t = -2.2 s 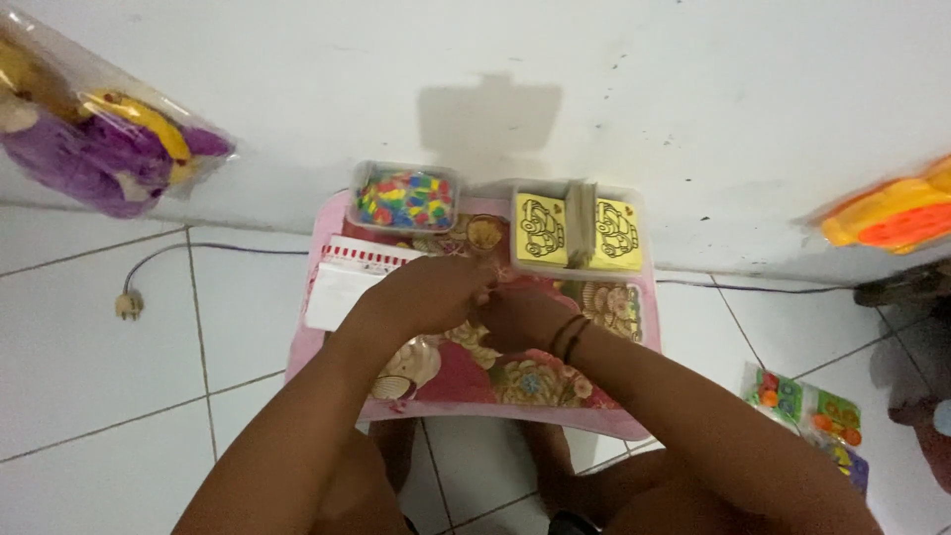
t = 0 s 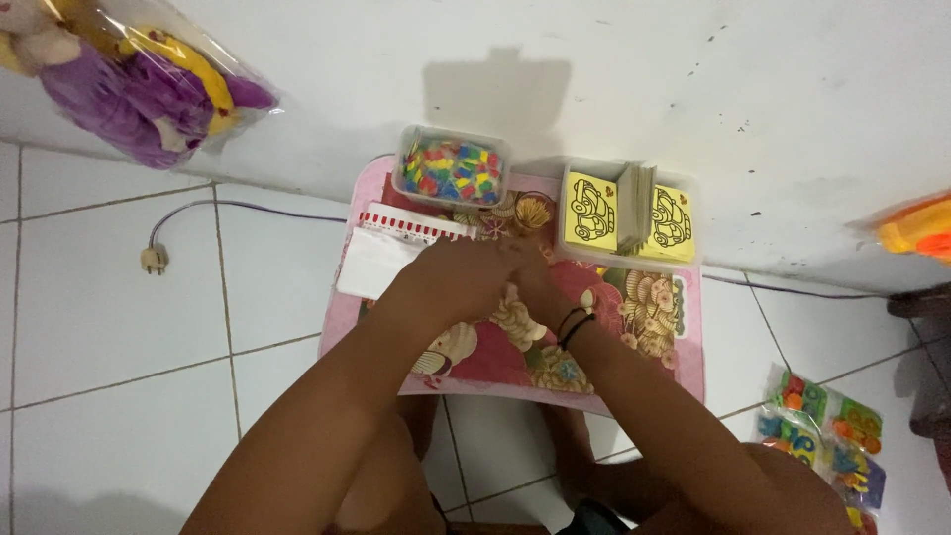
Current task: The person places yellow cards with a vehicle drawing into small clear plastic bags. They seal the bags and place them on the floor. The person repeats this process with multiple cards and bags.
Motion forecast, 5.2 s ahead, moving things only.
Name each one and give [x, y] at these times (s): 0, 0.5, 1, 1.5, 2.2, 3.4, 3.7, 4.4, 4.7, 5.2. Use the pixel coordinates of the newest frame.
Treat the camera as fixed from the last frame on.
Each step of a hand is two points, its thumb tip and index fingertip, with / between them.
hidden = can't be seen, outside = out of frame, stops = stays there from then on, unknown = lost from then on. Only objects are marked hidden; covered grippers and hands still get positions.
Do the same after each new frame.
small clear plastic bag: hidden [532, 229] [576, 260] [595, 246] [602, 235] [585, 250] [593, 254] [579, 257] [572, 262] [533, 238]
left hand: [500, 291]/[498, 283] [510, 250]/[551, 181] [572, 269]/[591, 225] [600, 281]/[603, 218] [571, 254]/[577, 246] [560, 266]/[565, 240] [583, 282]/[583, 240] [573, 294]/[585, 232] [561, 283]/[578, 229] [505, 262]/[539, 216]
right hand: [492, 255]/[489, 245] [528, 235]/[522, 238] [616, 233]/[599, 247] [610, 272]/[608, 266] [673, 214]/[673, 201] [617, 243]/[594, 242] [606, 256]/[571, 249] [602, 276]/[555, 236] [597, 287]/[545, 250] [611, 201]/[594, 195]

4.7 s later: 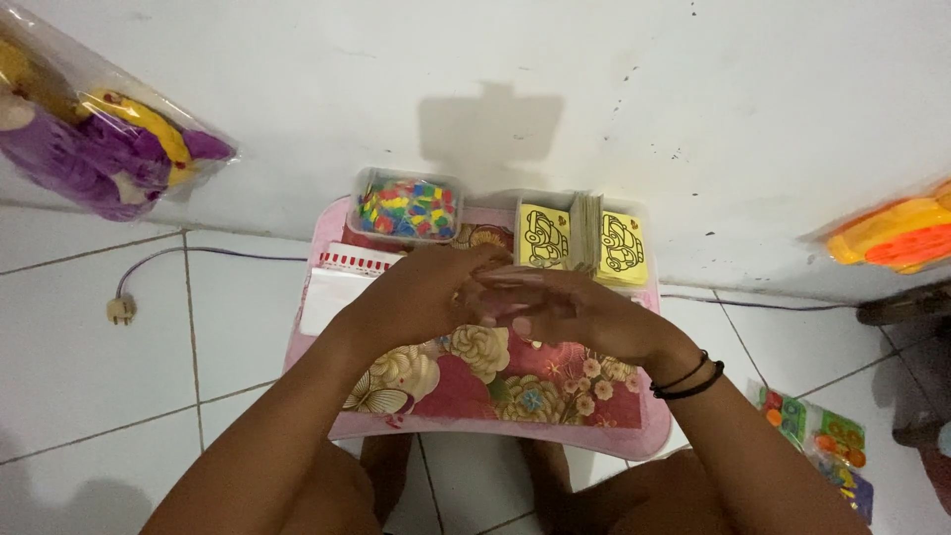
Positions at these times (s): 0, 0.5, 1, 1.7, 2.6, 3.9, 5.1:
small clear plastic bag: [502, 294] [474, 272] [434, 266] [428, 280] [465, 277] [495, 295] [500, 303]
yellow card with vehicle drawing: [544, 236] [544, 236] [544, 236] [540, 237] [557, 213] [650, 227] [609, 260]
left hand: [496, 316]/[513, 261] [447, 296]/[479, 249] [405, 301]/[423, 254] [397, 320]/[419, 288] [442, 314]/[466, 269] [492, 324]/[506, 285] [489, 328]/[506, 283]
right hand: [514, 320]/[475, 285] [537, 233]/[522, 228] [542, 231]/[536, 224] [538, 268]/[531, 247] [602, 207]/[575, 194] [713, 210]/[711, 251] [663, 226]/[671, 262]

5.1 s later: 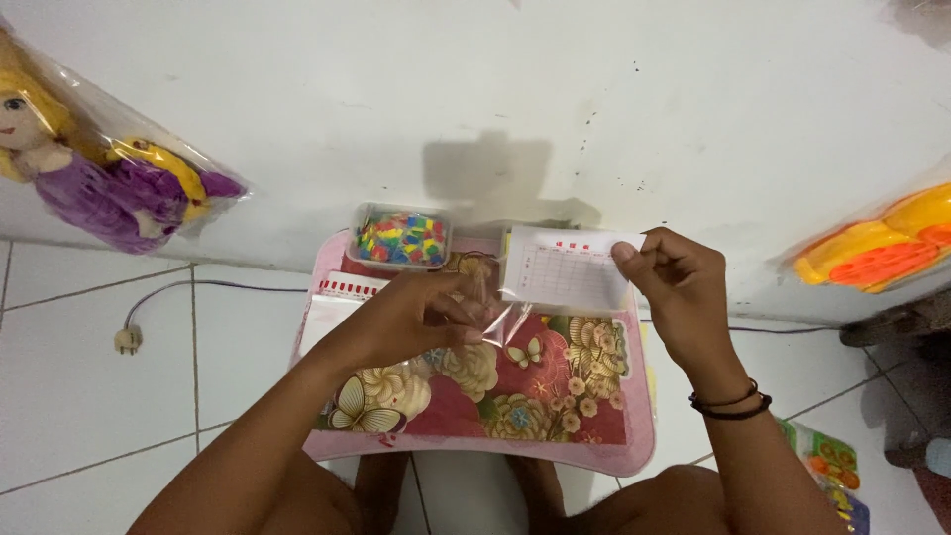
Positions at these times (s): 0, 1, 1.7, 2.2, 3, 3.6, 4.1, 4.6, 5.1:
small clear plastic bag: [483, 315] [451, 328] [462, 322] [484, 352] [465, 354] [487, 325] [495, 328] [492, 329] [476, 312]
yellow card with vehicle drawing: [569, 269] [559, 292] [544, 310] [525, 331] [519, 304] [504, 312] [491, 337] [480, 345] [470, 324]
left hand: [472, 337]/[488, 298] [477, 319]/[494, 305] [478, 336]/[503, 310] [502, 340]/[524, 300] [482, 312]/[487, 274] [486, 301]/[501, 272] [492, 310]/[509, 273] [486, 310]/[504, 276] [469, 311]/[481, 267]
right hand: [624, 244]/[633, 276] [601, 261]/[615, 289] [581, 281]/[596, 298] [544, 301]/[548, 285] [558, 284]/[552, 274] [541, 298]/[542, 295] [519, 325]/[525, 309] [516, 323]/[524, 313] [517, 296]/[520, 299]

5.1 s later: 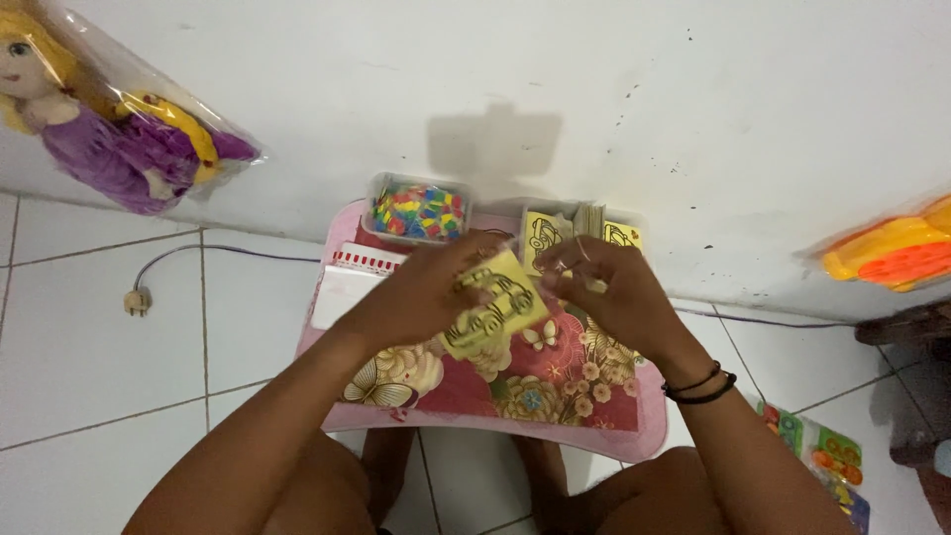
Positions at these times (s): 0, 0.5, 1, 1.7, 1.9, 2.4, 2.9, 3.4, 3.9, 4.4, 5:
small clear plastic bag: [498, 294] [449, 248] [394, 221] [362, 229] [361, 232] [365, 236] [378, 240] [411, 249] [472, 252] [513, 256] [527, 269]
yellow card with vehicle drawing: [490, 306] [435, 266] [383, 247] [354, 254] [352, 256] [356, 260] [366, 264] [396, 272] [459, 271] [494, 272] [508, 287]
small multicolored paint strip: hidden hidden hidden hidden hidden hidden hidden [486, 240] [536, 246] [599, 254] [604, 245]
left hand: [491, 293]/[504, 247] [427, 261]/[438, 214] [376, 240]/[368, 197] [340, 252]/[338, 207] [339, 255]/[340, 210] [342, 259]/[344, 217] [355, 260]/[363, 220] [380, 261]/[389, 213] [454, 268]/[462, 209] [492, 263]/[503, 215] [511, 276]/[528, 227]
right hand: [540, 280]/[543, 282] [560, 254]/[557, 248] [472, 282]/[464, 250] [440, 272]/[439, 241] [440, 274]/[435, 231] [447, 271]/[439, 241] [452, 233]/[465, 236] [504, 254]/[502, 240] [584, 254]/[581, 242] [613, 253]/[607, 246] [620, 249]/[610, 236]

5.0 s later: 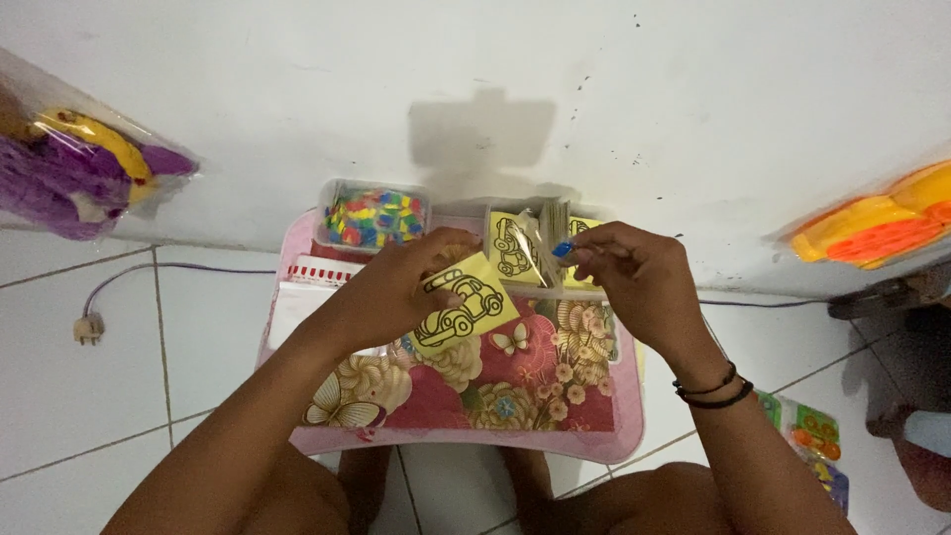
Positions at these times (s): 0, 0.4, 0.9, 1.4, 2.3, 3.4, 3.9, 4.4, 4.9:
small clear plastic bag: [481, 282] [480, 303] [490, 325] [491, 327] [496, 337] [510, 323] [509, 327] [508, 325] [459, 268]
yellow card with vehicle drawing: [462, 303] [457, 315] [467, 336] [466, 340] [470, 350] [483, 331] [486, 335] [482, 332] [434, 280]
small multicolored paint strip: [563, 250] [557, 258] [526, 305] [508, 318] [491, 322] [478, 307] [465, 318] [457, 319] [397, 275]
left hand: [464, 291]/[480, 237] [458, 312]/[478, 250] [471, 328]/[490, 277] [468, 328]/[490, 289] [485, 328]/[505, 265] [474, 331]/[490, 272] [475, 338]/[490, 268] [474, 339]/[484, 269] [414, 275]/[428, 230]
right hand: [580, 253]/[568, 240] [576, 260]/[562, 247] [539, 306]/[533, 283] [532, 307]/[523, 292] [510, 322]/[497, 285] [509, 302]/[497, 285] [498, 313]/[496, 296] [492, 305]/[492, 290] [529, 229]/[526, 233]

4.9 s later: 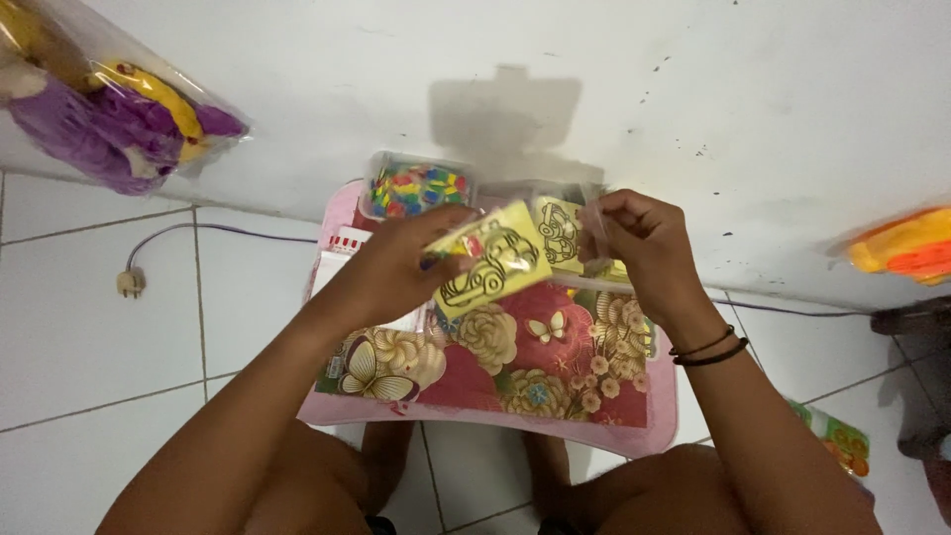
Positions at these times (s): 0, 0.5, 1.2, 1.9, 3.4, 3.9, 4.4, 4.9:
small clear plastic bag: [513, 250] [443, 214] [426, 231] [437, 240] [546, 270] [549, 267] [538, 262] [523, 252]
yellow card with vehicle drawing: [489, 260] [424, 237] [410, 251] [421, 259] [521, 287] [534, 279] [525, 277] [503, 272]
small multicolored paint strip: [452, 253] [386, 239] [369, 253] [381, 258] [481, 272] [497, 265] [488, 262] [464, 260]
left hand: [470, 253]/[486, 208] [402, 244]/[414, 209] [383, 259]/[400, 217] [396, 261]/[416, 224] [501, 285]/[520, 234] [510, 271]/[530, 233] [501, 271]/[521, 232] [476, 266]/[496, 225]
right hand: [586, 215]/[582, 219] [525, 253]/[518, 243] [518, 250]/[504, 224] [515, 258]/[505, 239] [667, 227]/[673, 214] [640, 255]/[645, 235] [618, 250]/[610, 242] [627, 226]/[595, 230]

